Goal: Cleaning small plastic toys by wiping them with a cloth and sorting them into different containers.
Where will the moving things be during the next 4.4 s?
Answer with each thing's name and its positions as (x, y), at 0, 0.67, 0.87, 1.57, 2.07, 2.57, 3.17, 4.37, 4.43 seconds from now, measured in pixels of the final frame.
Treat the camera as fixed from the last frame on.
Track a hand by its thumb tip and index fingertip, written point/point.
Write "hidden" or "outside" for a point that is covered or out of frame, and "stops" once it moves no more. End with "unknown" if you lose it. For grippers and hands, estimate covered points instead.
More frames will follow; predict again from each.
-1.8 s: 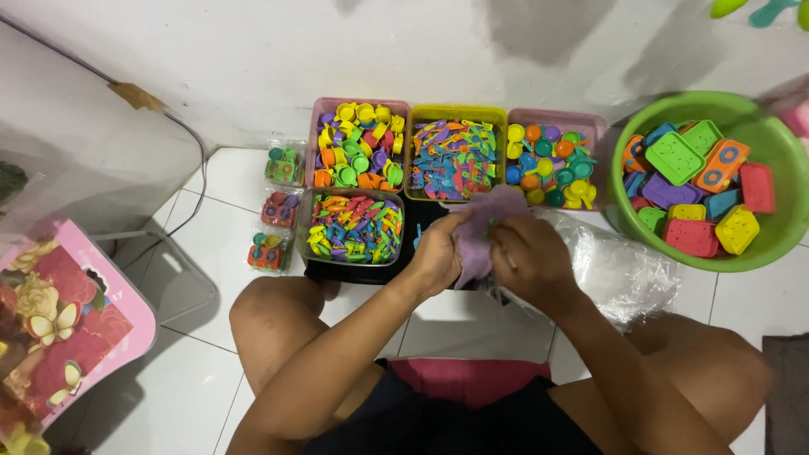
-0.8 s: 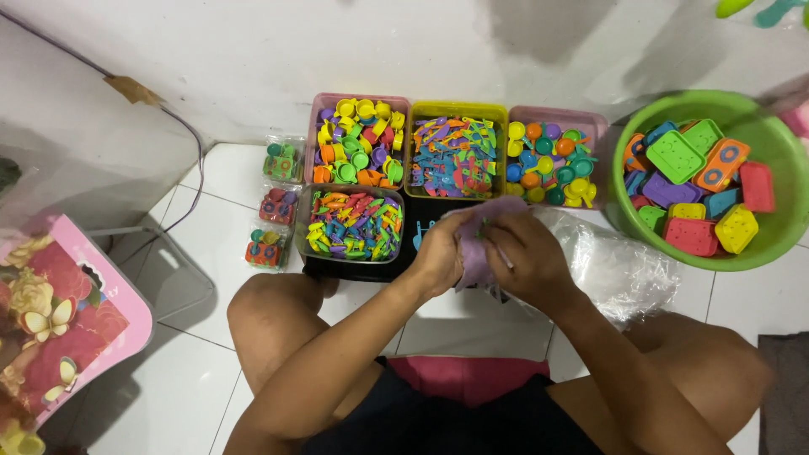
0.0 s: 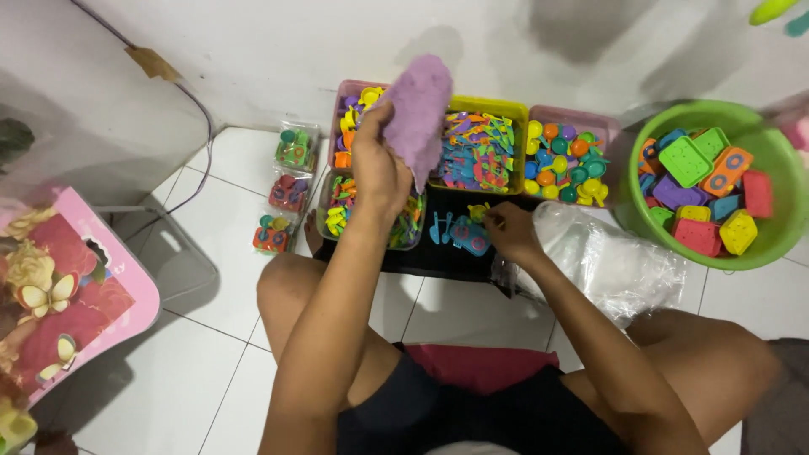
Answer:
purple and white wiping cloth: (418, 114) (340, 88) (328, 84) (338, 83) (340, 84) (351, 83) (363, 86) (509, 212) (513, 223)
left hand: (387, 101)/(394, 98) (292, 94)/(310, 76) (282, 92)/(303, 73) (296, 88)/(317, 72) (303, 89)/(325, 77) (313, 83)/(340, 79) (331, 83)/(353, 83) (509, 165)/(511, 180) (501, 178)/(521, 188)
right hand: (488, 218)/(487, 212) (391, 213)/(388, 211) (389, 215)/(372, 201) (394, 205)/(386, 197) (383, 205)/(381, 199) (394, 196)/(392, 194) (371, 206)/(370, 195) (541, 202)/(540, 193) (533, 221)/(524, 209)

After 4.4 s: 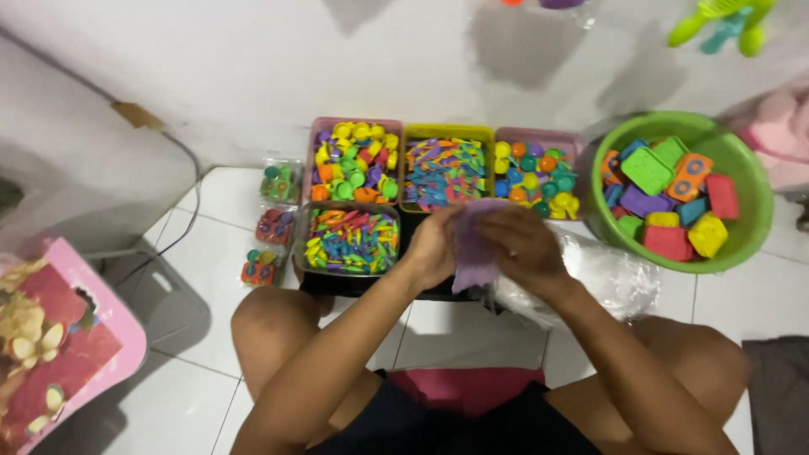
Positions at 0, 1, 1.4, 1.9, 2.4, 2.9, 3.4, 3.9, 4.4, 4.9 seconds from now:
purple and white wiping cloth: (475, 243) (480, 230) (479, 224) (476, 229) (480, 225) (476, 228) (481, 224) (485, 222) (479, 233) (474, 227)
left hand: (461, 201)/(481, 209) (463, 220)/(482, 225) (460, 228)/(476, 230) (458, 222)/(473, 228) (461, 214)/(477, 220) (465, 220)/(474, 227) (460, 208)/(483, 212) (468, 223)/(487, 226) (464, 224)/(485, 223) (463, 212)/(483, 213)
right hand: (492, 239)/(482, 229) (485, 243)/(480, 240) (484, 241)/(478, 237) (484, 237)/(480, 234) (477, 252)/(469, 246) (488, 238)/(484, 233) (490, 239)/(489, 235) (486, 246)/(479, 242) (491, 238)/(489, 229) (486, 248)/(477, 241)

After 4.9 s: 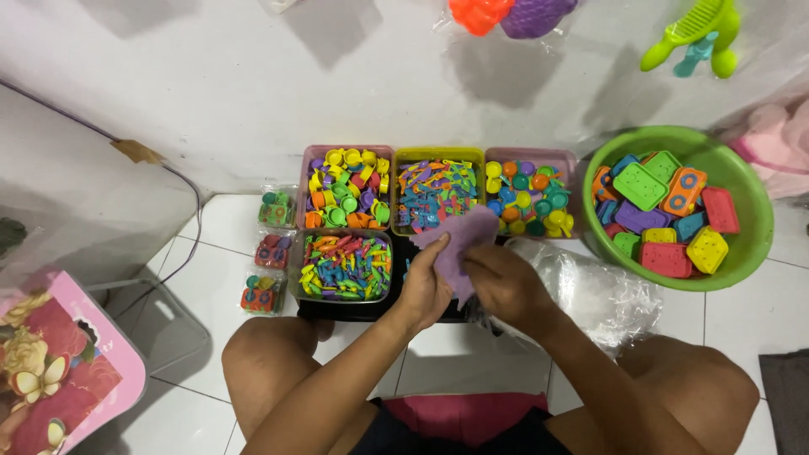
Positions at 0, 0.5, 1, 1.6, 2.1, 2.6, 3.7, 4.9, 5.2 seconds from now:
purple and white wiping cloth: (460, 245) (459, 255) (457, 252) (461, 260) (469, 252) (467, 260) (465, 251) (463, 256) (460, 261)
left hand: (447, 232)/(469, 229) (453, 237)/(475, 237) (454, 235)/(477, 236) (455, 230)/(483, 231) (458, 234)/(486, 235) (457, 233)/(488, 234) (448, 238)/(475, 236) stops

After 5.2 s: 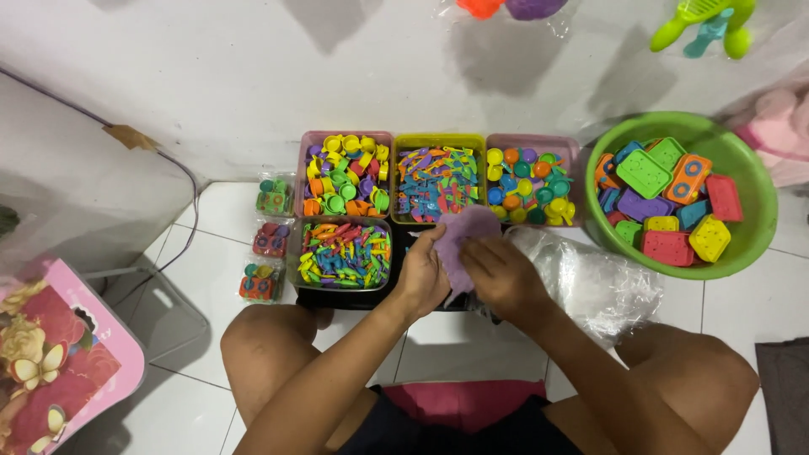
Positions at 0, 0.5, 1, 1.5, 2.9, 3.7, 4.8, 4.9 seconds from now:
purple and white wiping cloth: (461, 243) (459, 239) (461, 241) (442, 229) (362, 238) stops
small purple toy utensil: (461, 244) hidden hidden hidden (440, 253) (440, 253) (440, 253) hidden
left hand: (442, 221)/(469, 221) (442, 220)/(469, 218) (451, 223)/(473, 239) (428, 222)/(442, 213) (386, 231)/(370, 199) (423, 252)/(423, 215) (460, 273)/(449, 221) (482, 285)/(462, 220)
right hand: (470, 255)/(457, 249) (466, 256)/(460, 249) (465, 247)/(458, 241) (463, 242)/(460, 235) (478, 264)/(475, 259) (479, 293)/(482, 286) (504, 228)/(500, 228) (499, 231)/(495, 228)

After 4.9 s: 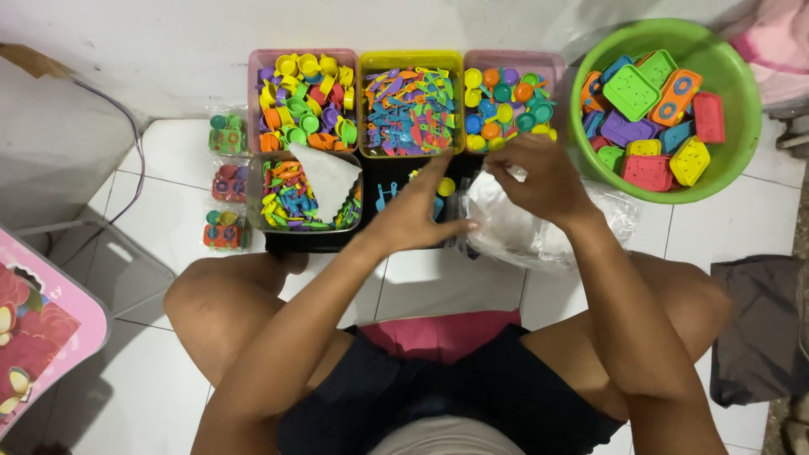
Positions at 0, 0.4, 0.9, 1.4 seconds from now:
small clear plastic bag: (487, 186) (494, 171) (487, 169) (414, 143)
left hand: (473, 227)/(450, 156) (482, 203)/(490, 196) (472, 170)/(477, 163) (390, 121)/(396, 122)
right hand: (491, 167)/(487, 163) (510, 147)/(512, 139) (539, 120)/(518, 143) (435, 215)/(447, 199)

